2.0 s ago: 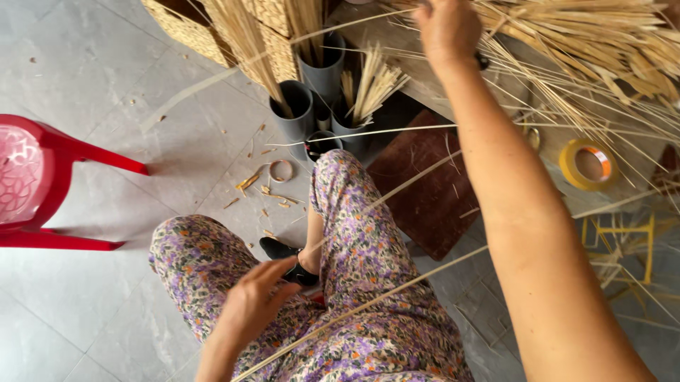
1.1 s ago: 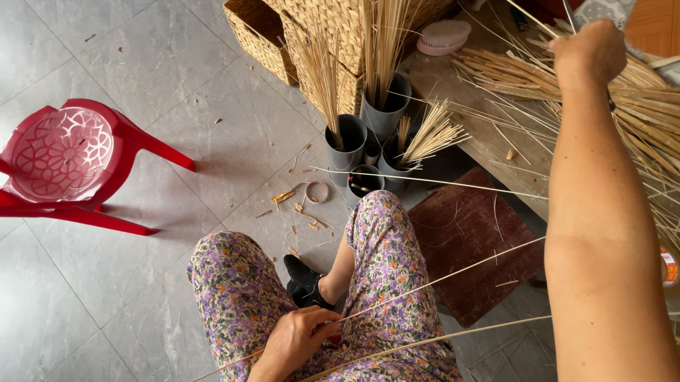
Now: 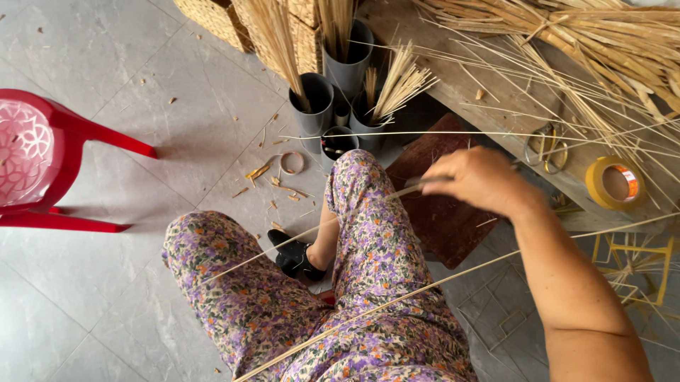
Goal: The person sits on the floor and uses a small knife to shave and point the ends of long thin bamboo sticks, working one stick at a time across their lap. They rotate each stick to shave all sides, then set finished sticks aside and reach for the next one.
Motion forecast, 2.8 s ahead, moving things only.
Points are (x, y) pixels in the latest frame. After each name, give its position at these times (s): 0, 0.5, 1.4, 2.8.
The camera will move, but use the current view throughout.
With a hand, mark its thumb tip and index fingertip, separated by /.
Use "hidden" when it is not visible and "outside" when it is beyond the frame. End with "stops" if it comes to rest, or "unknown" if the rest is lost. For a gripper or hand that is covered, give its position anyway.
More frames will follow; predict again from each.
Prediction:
small black-handled knife: (433, 183) (396, 177) (458, 142) (368, 225)
long thin bamboo strip: (308, 231) (226, 247) (239, 240) (119, 268)
right hand: (425, 193)/(425, 184) (382, 184)/(385, 177) (435, 147)/(438, 138) (351, 233)/(349, 219)

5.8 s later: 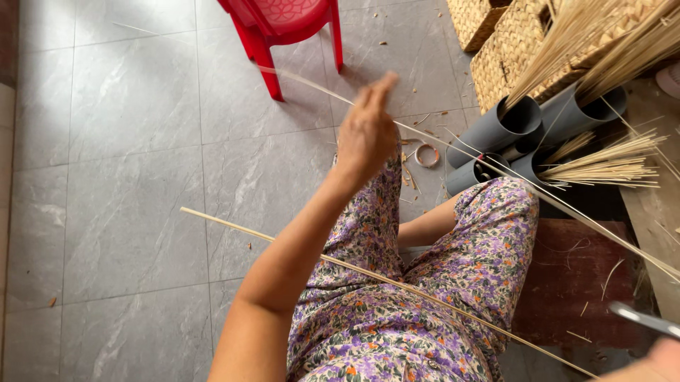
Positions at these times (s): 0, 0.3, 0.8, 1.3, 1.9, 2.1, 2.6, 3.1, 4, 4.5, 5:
small black-handled knife: (650, 320) (589, 265) (566, 271) (552, 294) (532, 311) (529, 311) (524, 313) (520, 313) (512, 312) (516, 311) (511, 315)
long thin bamboo strip: (478, 156) (431, 149) (441, 164) (445, 173) (438, 191) (439, 192) (438, 194) (434, 197) (435, 195) (436, 191) (430, 194)
left hand: (385, 117)/(396, 80) (505, 230)/(537, 201) (521, 258)/(546, 244) (528, 260)/(538, 247) (525, 261)/(536, 250) (524, 260)/(537, 249) (524, 261)/(536, 249) (517, 262)/(529, 251) (510, 259)/(526, 252) (512, 266)/(530, 256) (507, 258)/(518, 254)
right hand: outside/(675, 295) (554, 247)/(551, 240) (525, 250)/(518, 247) (593, 303)/(557, 230) (556, 309)/(554, 257) (553, 308)/(552, 257) (551, 309)/(550, 258) (543, 311)/(541, 260) (536, 310)/(536, 268) stops

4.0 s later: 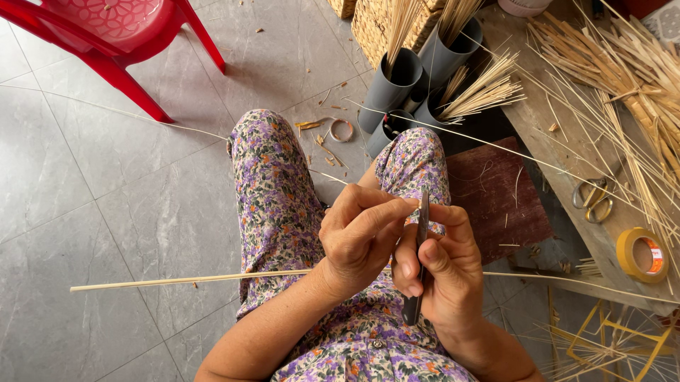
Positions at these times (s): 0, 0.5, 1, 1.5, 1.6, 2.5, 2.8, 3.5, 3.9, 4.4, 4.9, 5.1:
small black-handled knife: (419, 255) (422, 253) (417, 258) (416, 251) (417, 250) (417, 243) (417, 241) (414, 239) (413, 236) (413, 235) (402, 230) (402, 228)
long thin bamboo strip: (317, 172) (317, 168) (311, 173) (311, 171) (313, 175) (212, 144) stops
left hand: (403, 207)/(408, 197) (407, 213)/(411, 200) (400, 208)/(402, 201) (402, 204)/(400, 196) (404, 203)/(401, 193) (403, 200)/(403, 185) (400, 200)/(403, 187) (400, 197)/(402, 183) (396, 194)/(397, 182) (393, 192)/(394, 178) (389, 191)/(390, 178) (384, 199)/(383, 161)
right hand: (437, 245)/(427, 207) (440, 244)/(428, 208) (437, 244)/(424, 208) (433, 235)/(420, 198) (435, 232)/(422, 197) (431, 219)/(421, 186) (431, 218)/(421, 187) (426, 213)/(415, 185) (426, 211)/(416, 178) (427, 207)/(411, 180) (413, 207)/(400, 183) (407, 206)/(399, 183)

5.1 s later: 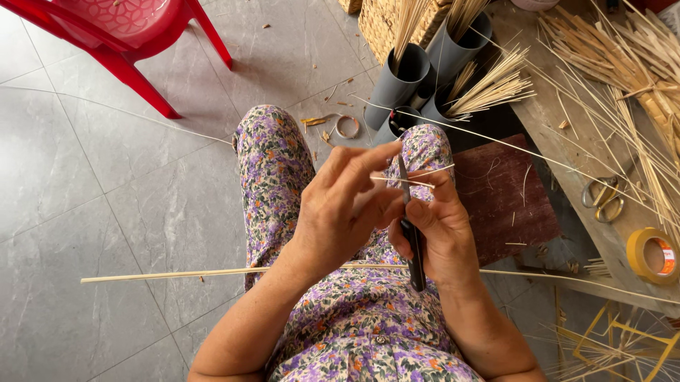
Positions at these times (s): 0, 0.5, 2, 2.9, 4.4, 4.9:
small black-handled knife: (410, 225) (388, 251) (408, 216) (420, 183) (363, 217) (397, 203)
long thin bamboo strip: (225, 141) (224, 134) (309, 150) (320, 116) (629, 47) (482, 104)
left hand: (394, 195)/(395, 157) (425, 172)/(425, 161) (423, 149)/(419, 148) (424, 109)/(441, 85) (584, 63)/(548, 66) (413, 122)/(405, 123)
right hand: (416, 203)/(409, 180) (370, 191)/(363, 191) (408, 164)/(400, 144) (433, 128)/(420, 108) (348, 155)/(341, 161) (388, 140)/(374, 130)

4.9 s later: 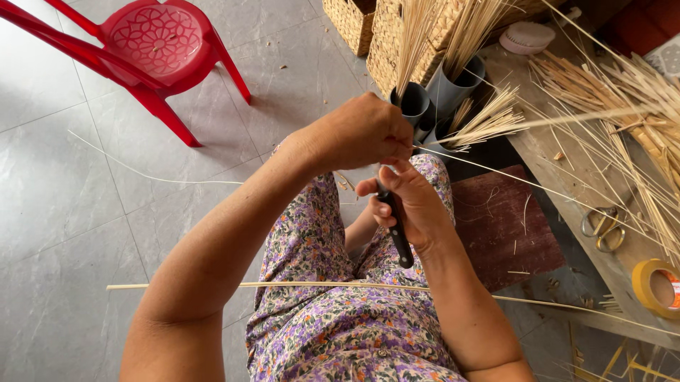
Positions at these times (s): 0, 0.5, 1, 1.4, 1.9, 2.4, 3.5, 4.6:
small black-handled knife: (395, 223) (351, 247) (387, 227) (358, 245) (391, 231) (370, 238) (384, 234) (374, 238)
long thin bamboo strip: (467, 136) (567, 82) (456, 149) (538, 70) (479, 143) (483, 148) (493, 154) (492, 144)
left hand: (407, 150)/(401, 151) (521, 111)/(504, 102) (398, 165)/(393, 166) (496, 111)/(487, 105) (402, 167)/(397, 165) (457, 154)/(442, 144) (392, 173)/(385, 173) (415, 157)/(407, 165)
right hand: (386, 166)/(375, 157) (333, 196)/(330, 198) (379, 173)/(372, 179) (342, 195)/(338, 190) (386, 177)/(376, 174) (362, 191)/(356, 187) (378, 181)/(369, 177) (360, 189)/(352, 193)

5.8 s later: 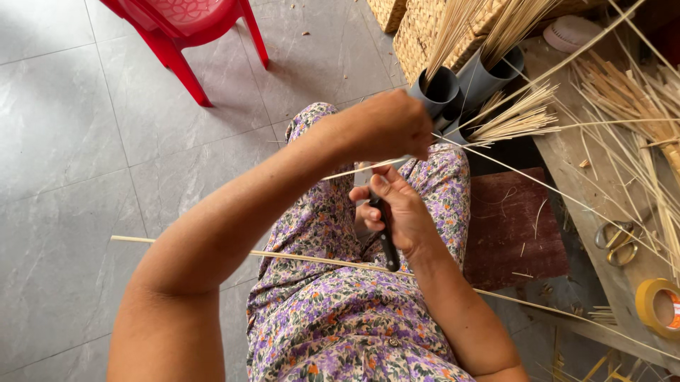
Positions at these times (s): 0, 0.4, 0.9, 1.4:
small black-handled knife: (384, 227) (391, 223) (368, 229) (372, 228)
long thin bamboo strip: (537, 106) (554, 105) (562, 79) (558, 99)
left hand: (427, 155)/(419, 152) (422, 153)/(411, 158) (485, 135)/(474, 130) (388, 170)/(387, 169)
right hand: (379, 174)/(370, 169) (385, 172)/(375, 169) (357, 179)/(352, 175) (362, 178)/(350, 176)

